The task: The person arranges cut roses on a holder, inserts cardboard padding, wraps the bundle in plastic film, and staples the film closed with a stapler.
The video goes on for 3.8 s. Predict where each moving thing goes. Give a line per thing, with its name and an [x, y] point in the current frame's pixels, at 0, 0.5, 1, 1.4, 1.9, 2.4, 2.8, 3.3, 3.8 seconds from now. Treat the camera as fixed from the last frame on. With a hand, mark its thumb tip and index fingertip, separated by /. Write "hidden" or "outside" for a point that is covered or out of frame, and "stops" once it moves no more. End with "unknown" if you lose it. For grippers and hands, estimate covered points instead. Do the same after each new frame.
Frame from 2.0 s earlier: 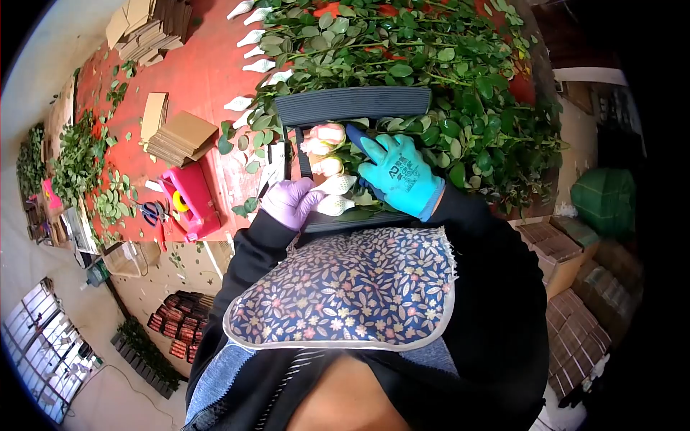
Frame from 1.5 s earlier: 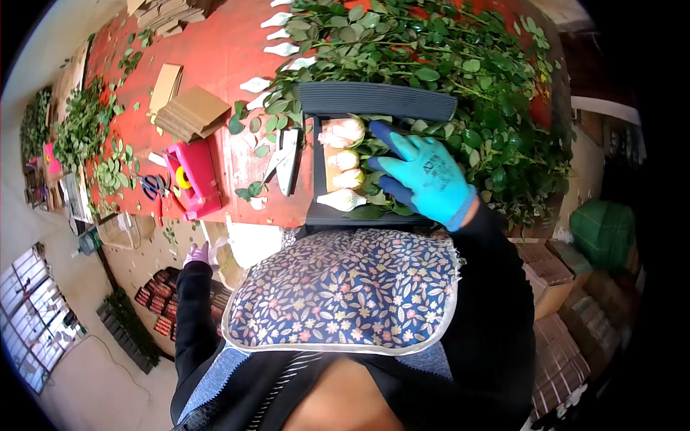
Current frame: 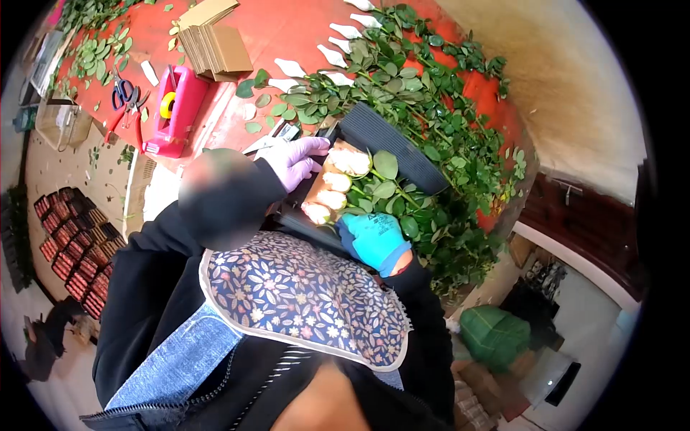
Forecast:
left hand: [306, 162]/[325, 147] [316, 164]/[329, 143] [306, 171]/[321, 149] [308, 221]/[326, 218] [313, 224]/[331, 217] [322, 221]/[343, 199] [325, 218]/[343, 199] [323, 218]/[349, 185] [320, 219]/[344, 185]
right hand: [342, 230]/[345, 227] [341, 229]/[345, 227] [346, 232]/[350, 231] [352, 230]/[354, 221] [346, 214]/[350, 209] [359, 206]/[363, 194] [366, 183]/[370, 173] [366, 191]/[364, 177] [364, 185]/[370, 164]

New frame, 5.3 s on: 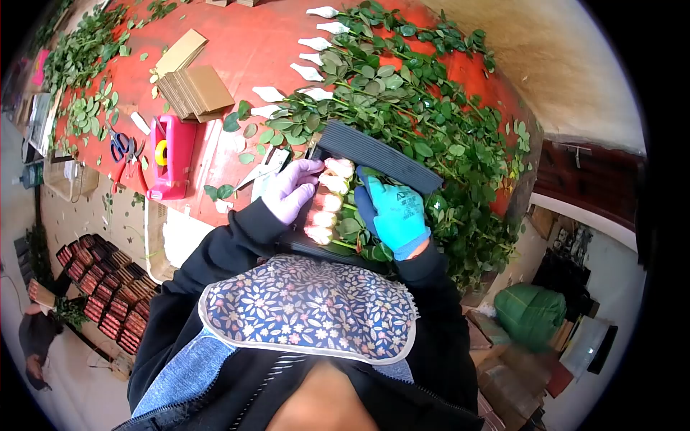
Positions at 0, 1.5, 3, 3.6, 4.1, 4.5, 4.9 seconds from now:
brown cardboard piece: [209, 88] [201, 89] [335, 180] [324, 158] [351, 163] [350, 170] [341, 144]
black corrugated wrapper with clear film: [358, 198] [358, 198] [361, 203] [342, 180] [351, 194] [360, 207] [354, 183]
bunch of pale pink roses: [383, 215] [388, 218] [416, 228] stops
left hand: [309, 190]/[318, 167] [186, 89]/[162, 76] [321, 196]/[329, 163] [311, 177]/[318, 148] [332, 174]/[332, 165] [331, 231]/[347, 203] [326, 199]/[332, 174]
right hand: [363, 191]/[369, 181] [373, 200]/[378, 181] [359, 240]/[370, 209] [343, 208]/[347, 204] [359, 193]/[366, 193] [362, 198]/[367, 194] [392, 234]/[417, 210]

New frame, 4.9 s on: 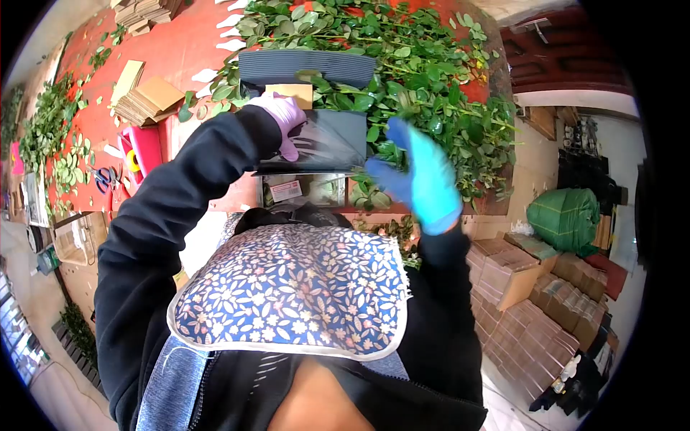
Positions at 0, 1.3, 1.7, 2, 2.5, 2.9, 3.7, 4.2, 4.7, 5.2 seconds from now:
black corrugated wrapper with clear film: [315, 127] [308, 121] [316, 115] [315, 118] [316, 130] [300, 140] [292, 150] [290, 148] [291, 143] [298, 139]
left hand: [291, 156]/[288, 128] [283, 157]/[278, 126] [296, 164]/[297, 104] [312, 162]/[301, 100] [304, 112]/[292, 91] [299, 176]/[285, 149] [212, 121]/[218, 125] [258, 146]/[247, 154] [259, 147]/[246, 156] [262, 139]/[258, 141]
right hand: [371, 164]/[392, 128] [409, 112]/[413, 95] [312, 126]/[306, 110] [290, 76]/[296, 46] [295, 96]/[319, 84] [315, 131]/[319, 126] [320, 137]/[324, 134] [322, 139]/[325, 135] [316, 144]/[321, 137] [310, 164]/[294, 115]

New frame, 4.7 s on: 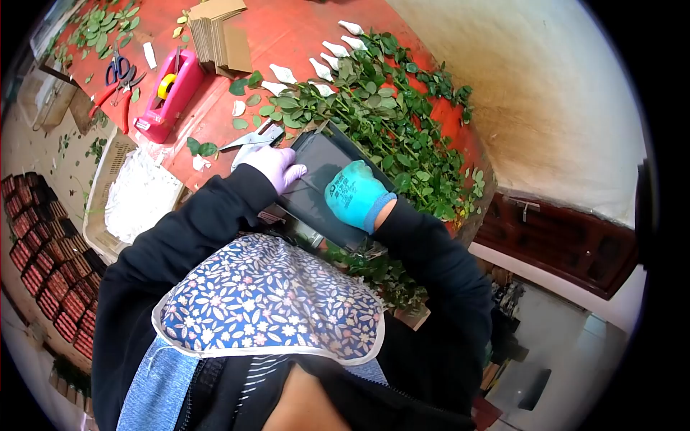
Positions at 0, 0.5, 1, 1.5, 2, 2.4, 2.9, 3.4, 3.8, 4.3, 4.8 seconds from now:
silver plier stapler: [257, 138] [257, 138] [257, 138] [257, 138] [257, 138] [263, 148] [265, 152] [271, 144] [274, 140] [275, 134] [275, 141]
black corrugated wrapper with clear film: [327, 185] [332, 187] [338, 182] [333, 180] [345, 184] [352, 195] [354, 199] stops
left hand: [301, 170]/[283, 168] [304, 165]/[295, 163] [297, 139]/[289, 149] [297, 146]/[285, 151] [269, 156]/[266, 122] [248, 168]/[266, 146] [243, 180]/[270, 162] [246, 157]/[282, 146] [252, 147]/[293, 140] [253, 142]/[291, 136] [251, 146]/[290, 142]
right hand: [341, 198]/[345, 196] [331, 209]/[344, 170] [320, 199]/[326, 167] [304, 193]/[317, 160] [312, 201]/[311, 166] [326, 213]/[325, 180] stops

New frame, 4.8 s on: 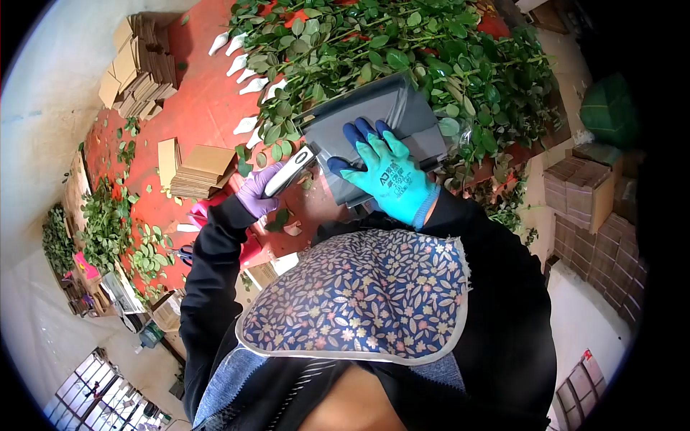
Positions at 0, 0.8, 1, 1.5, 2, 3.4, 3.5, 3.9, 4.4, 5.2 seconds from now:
silver plier stapler: [290, 170] [303, 178] [305, 178] [309, 172] [311, 166] [339, 171] [340, 170] [296, 156] [288, 168] [276, 169]
black corrugated wrapper with clear film: [373, 138] [372, 137] [372, 137] [371, 136] [356, 142] [383, 109] [380, 110] [380, 123] [365, 180] [369, 162]
bunch of pale pink roses: [457, 114] [457, 114] [457, 114] [457, 114] [457, 114] [459, 85] [457, 84] [464, 91] [449, 133] [458, 127]
left hand: [275, 202]/[288, 166] [288, 208]/[304, 170] [285, 206]/[306, 171] [291, 196]/[305, 176] [286, 189]/[292, 175] [317, 170]/[313, 168] [315, 168]/[312, 168] [293, 179]/[296, 164] [283, 173]/[293, 181] [277, 198]/[292, 173]
right hand: [361, 172]/[333, 158] [365, 176]/[342, 161] [365, 173]/[336, 153] [365, 172]/[336, 144] [387, 143]/[384, 104] [419, 71]/[408, 70] [416, 72]/[406, 70] [421, 87]/[410, 81] [417, 164]/[412, 132] [421, 138]/[411, 115]

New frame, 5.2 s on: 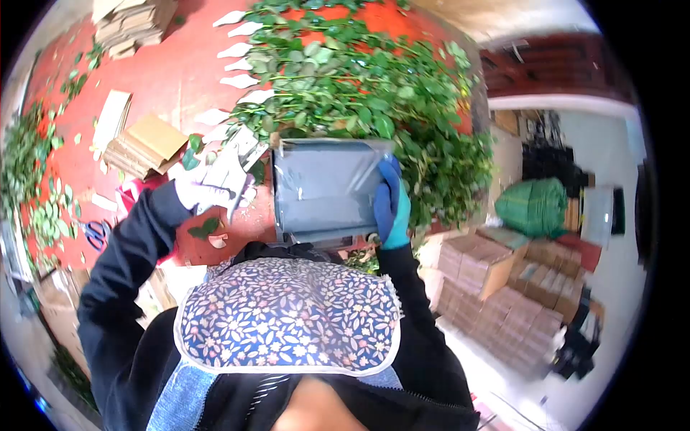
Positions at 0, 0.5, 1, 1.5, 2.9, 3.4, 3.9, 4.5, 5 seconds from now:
silver plier stapler: [239, 162] [285, 137] [234, 144] [245, 144] [292, 145] [407, 201] [392, 187] [385, 199] [377, 181]
black corrugated wrapper with clear film: [329, 190] [321, 175] [282, 179] [292, 179] [318, 170] [308, 172] [302, 172] [297, 168] [294, 171]
bunch of pale pink roses: [418, 190] [399, 188] [374, 188] [382, 189] [411, 190] [401, 180] [386, 177] [376, 173] [368, 173]
left hand: [231, 192]/[252, 171] [290, 172]/[299, 142] [240, 171]/[251, 144] [249, 174]/[259, 145] [311, 189]/[312, 143] [311, 210]/[321, 139] [307, 208]/[319, 150] [306, 202]/[317, 163] [309, 200]/[317, 184]
right hand: [383, 187]/[383, 165] [387, 136]/[378, 114] [355, 158]/[347, 154] [422, 194]/[421, 179] [294, 184]/[315, 133] [400, 235]/[387, 183] [380, 217]/[373, 174] [389, 231]/[375, 192] [375, 212]/[370, 177]

